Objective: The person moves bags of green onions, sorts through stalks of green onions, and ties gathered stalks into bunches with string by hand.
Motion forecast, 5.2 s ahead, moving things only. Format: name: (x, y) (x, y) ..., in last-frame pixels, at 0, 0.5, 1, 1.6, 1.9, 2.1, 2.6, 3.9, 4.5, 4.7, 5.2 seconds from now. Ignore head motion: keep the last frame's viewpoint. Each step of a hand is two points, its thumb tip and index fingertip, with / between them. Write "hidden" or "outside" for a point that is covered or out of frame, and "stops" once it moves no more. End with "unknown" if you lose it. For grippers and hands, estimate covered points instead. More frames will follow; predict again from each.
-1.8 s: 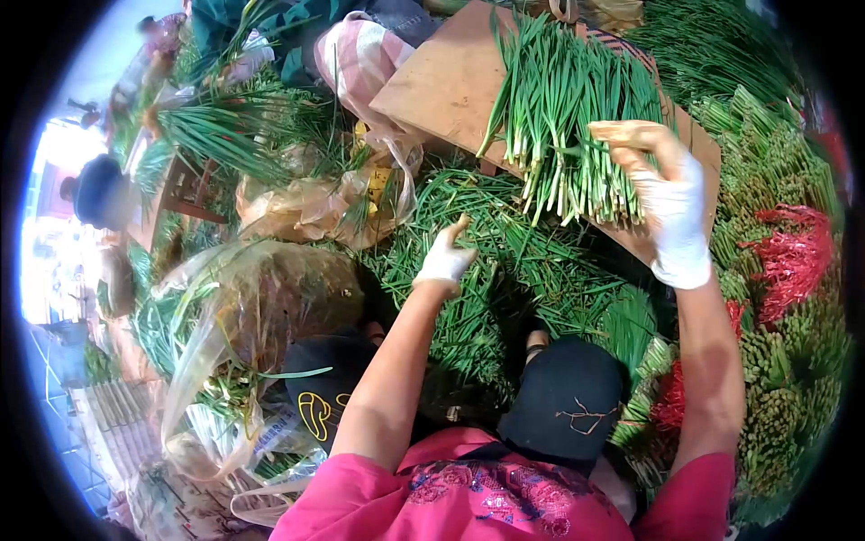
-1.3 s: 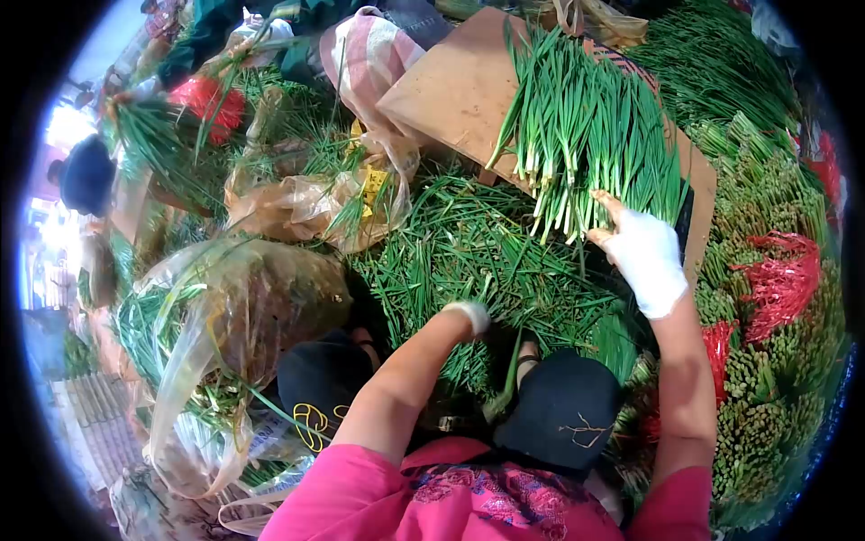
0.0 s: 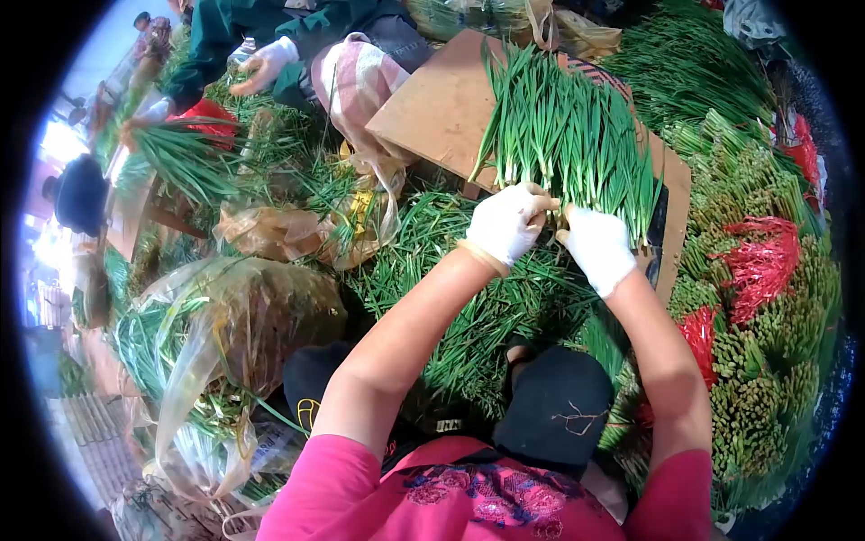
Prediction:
large bunch of green onions: (568, 138) (568, 138) (568, 138) (575, 171) (575, 169) (579, 172) (690, 66) (577, 122) (575, 161) (574, 156) (584, 157)
left hand: (544, 213)/(554, 203) (538, 212)/(546, 202) (456, 134)/(447, 112) (555, 132)/(522, 125) (590, 138)/(563, 131) (595, 141)/(582, 135) (712, 105)/(686, 22) (599, 130)/(595, 105) (549, 109)/(535, 88) (499, 117)/(490, 96) (565, 191)/(591, 157)
right hand: (564, 229)/(573, 228) (564, 290)/(562, 297) (671, 203)/(666, 213) (622, 177)/(622, 189) (599, 129)/(583, 142) (599, 141)/(590, 146) (713, 97)/(728, 63) (611, 115)/(593, 106) (632, 153)/(634, 150) (665, 183)/(653, 181) (625, 187)/(617, 201)

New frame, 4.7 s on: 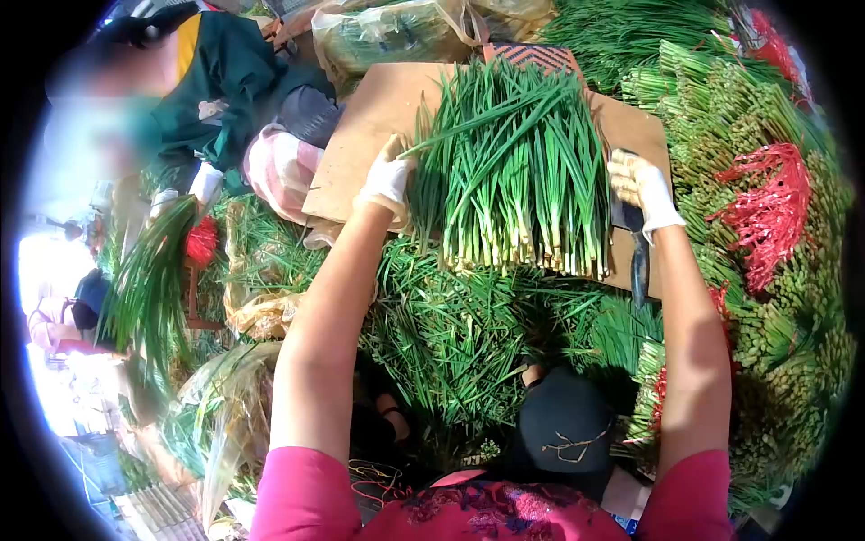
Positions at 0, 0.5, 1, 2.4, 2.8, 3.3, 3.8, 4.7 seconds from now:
large bunch of green onions: (511, 165) (513, 168) (479, 182) stops
small handful of green onions: hidden hidden hidden hidden (383, 363) (390, 378) (396, 365) (500, 366)
left hand: (412, 159)/(401, 137) (495, 221)/(515, 169) (327, 381)/(325, 345) (429, 329)/(418, 328) (378, 347)/(378, 337) (362, 369)/(343, 354) (419, 409)/(426, 408) (411, 407)/(396, 397)
right hand: (626, 156)/(613, 156) (565, 190)/(567, 204) (579, 239)/(582, 236) (449, 298)/(444, 298) (341, 336)/(345, 326) (383, 329)/(378, 325) (374, 338)/(370, 348) (512, 308)/(508, 308)

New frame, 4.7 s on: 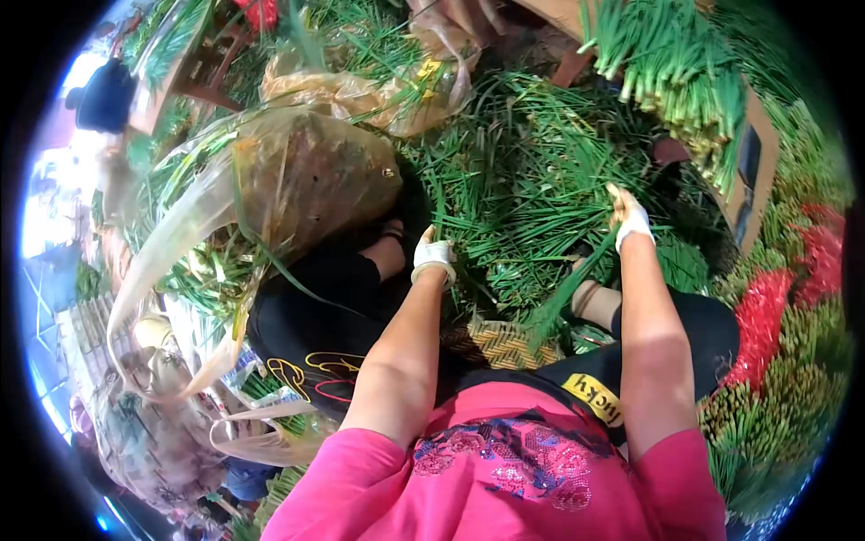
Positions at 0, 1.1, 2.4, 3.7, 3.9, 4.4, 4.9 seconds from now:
small handful of green onions: (574, 237) (583, 121) (670, 279) (792, 471) outside (653, 471) hidden
left hand: (450, 242)/(434, 225) (445, 128)/(451, 126) (574, 271)/(579, 215) (525, 297)/(539, 262) outside/(777, 497) (678, 470)/(663, 421) (525, 178)/(528, 177)
right hand: (619, 184)/(611, 183) (570, 111)/(566, 108) (742, 201)/(714, 191) unknown

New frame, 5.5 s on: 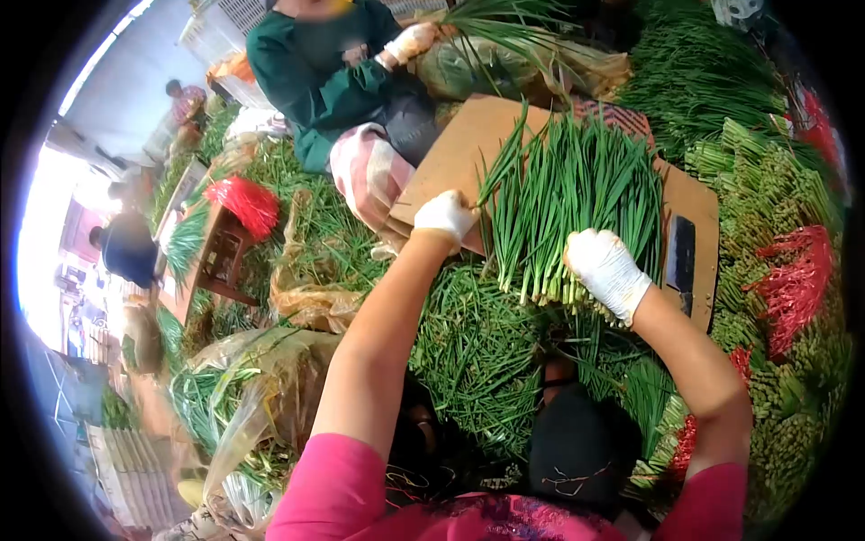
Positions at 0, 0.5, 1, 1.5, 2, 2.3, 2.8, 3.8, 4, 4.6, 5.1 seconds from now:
large bunch of green onions: (574, 203) (574, 203) (604, 210) (595, 218) (599, 225) stops
red plastic string: hidden hidden hidden hidden hidden hidden hidden (770, 313) (777, 321) (746, 353) (586, 408)
left hand: (476, 213)/(461, 210) (489, 238)/(483, 231) (592, 270)/(560, 213) (564, 248)/(510, 198) (523, 383)/(514, 325) (608, 492)/(654, 444) (705, 430)/(709, 427) (767, 314)/(765, 301) (774, 318)/(772, 316) (688, 372)/(680, 369) (557, 405)/(551, 405)
right hand: (584, 259)/(585, 259) (600, 296)/(596, 252) (623, 246)/(619, 249) (642, 247)/(648, 240) (610, 407)/(559, 365) (656, 480)/(617, 450) outside outside (735, 493)/(748, 476) (792, 291)/(788, 287) (617, 384)/(619, 373)

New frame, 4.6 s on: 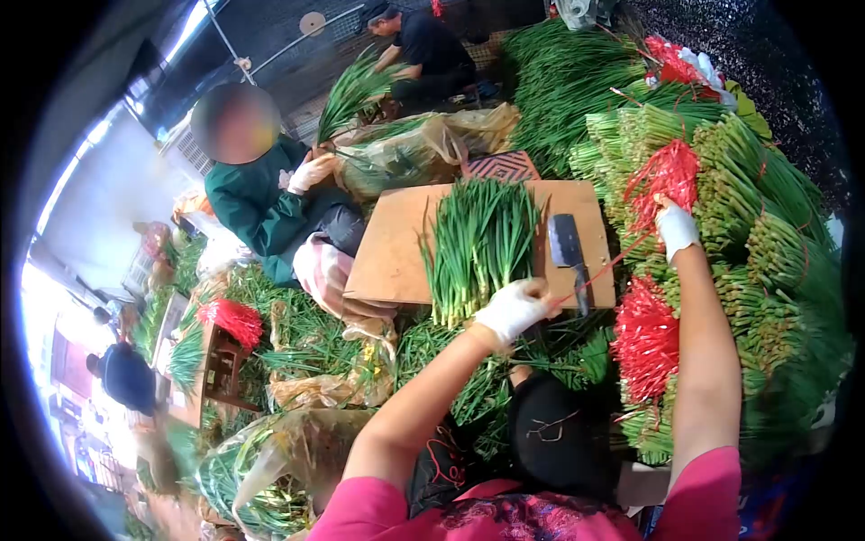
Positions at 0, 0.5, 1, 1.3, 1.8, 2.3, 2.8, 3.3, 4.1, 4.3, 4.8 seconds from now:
large bunch of green onions: (480, 246) (480, 246) (480, 246) (480, 246) (480, 246) (480, 246) (480, 246) (480, 246) (465, 245) (460, 247) (458, 252)
red plastic string: (601, 268) (482, 355) (498, 361) (487, 348) (548, 305) (543, 293) (537, 281) (531, 269) (448, 265) (440, 260) (432, 270)
left hand: (553, 303)/(547, 305) (470, 367)/(468, 369) (487, 368)/(483, 371) (484, 350)/(484, 353) (523, 336)/(526, 333) (427, 305)/(421, 306) (422, 289)/(425, 284) (432, 265)/(429, 265) (455, 264)/(446, 264) (442, 263)/(440, 266) (427, 272)/(429, 271)
right hand: (659, 206)/(658, 206) (474, 320)/(483, 319) (482, 268)/(489, 270) (478, 356)/(479, 341) (564, 277)/(574, 279) (552, 288)/(550, 281) (554, 287)/(554, 284) (530, 255)/(536, 260) (447, 262)/(449, 258) (444, 264)/(445, 261) (434, 267)/(439, 265)

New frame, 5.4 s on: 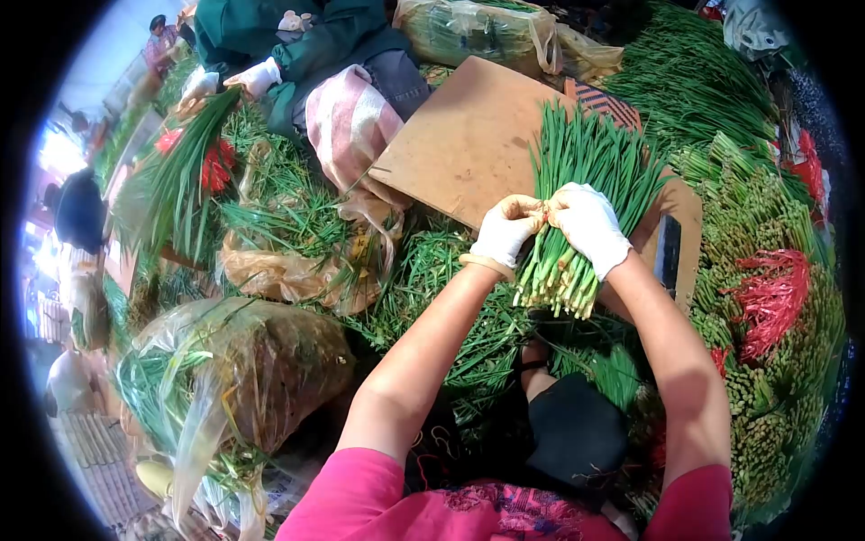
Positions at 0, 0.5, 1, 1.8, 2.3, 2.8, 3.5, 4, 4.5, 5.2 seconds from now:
large bunch of green onions: (581, 210) (584, 209) (587, 210) (587, 211) (589, 213) (589, 212) (596, 214) (600, 210) (637, 216) (634, 232)
red plastic string: (545, 212) (550, 217) (559, 215) (561, 215) (561, 216) (563, 217) (580, 227) (591, 233) (615, 246) (575, 237)
left hand: (543, 217)/(538, 203) (546, 218)/(546, 199) (551, 216)/(551, 203) (556, 219)/(551, 200) (555, 217)/(556, 202) (560, 219)/(560, 211) (569, 215)/(568, 212) (565, 213)/(558, 211) (622, 226)/(623, 216) (592, 206)/(573, 201)
right hand: (552, 215)/(557, 211) (559, 222)/(559, 215) (569, 222)/(574, 221) (572, 226)/(577, 225) (566, 225)/(573, 224) (566, 226)/(572, 223) (573, 221)/(575, 219) (614, 385)/(605, 380) (613, 265)/(593, 259) (578, 264)/(608, 198)

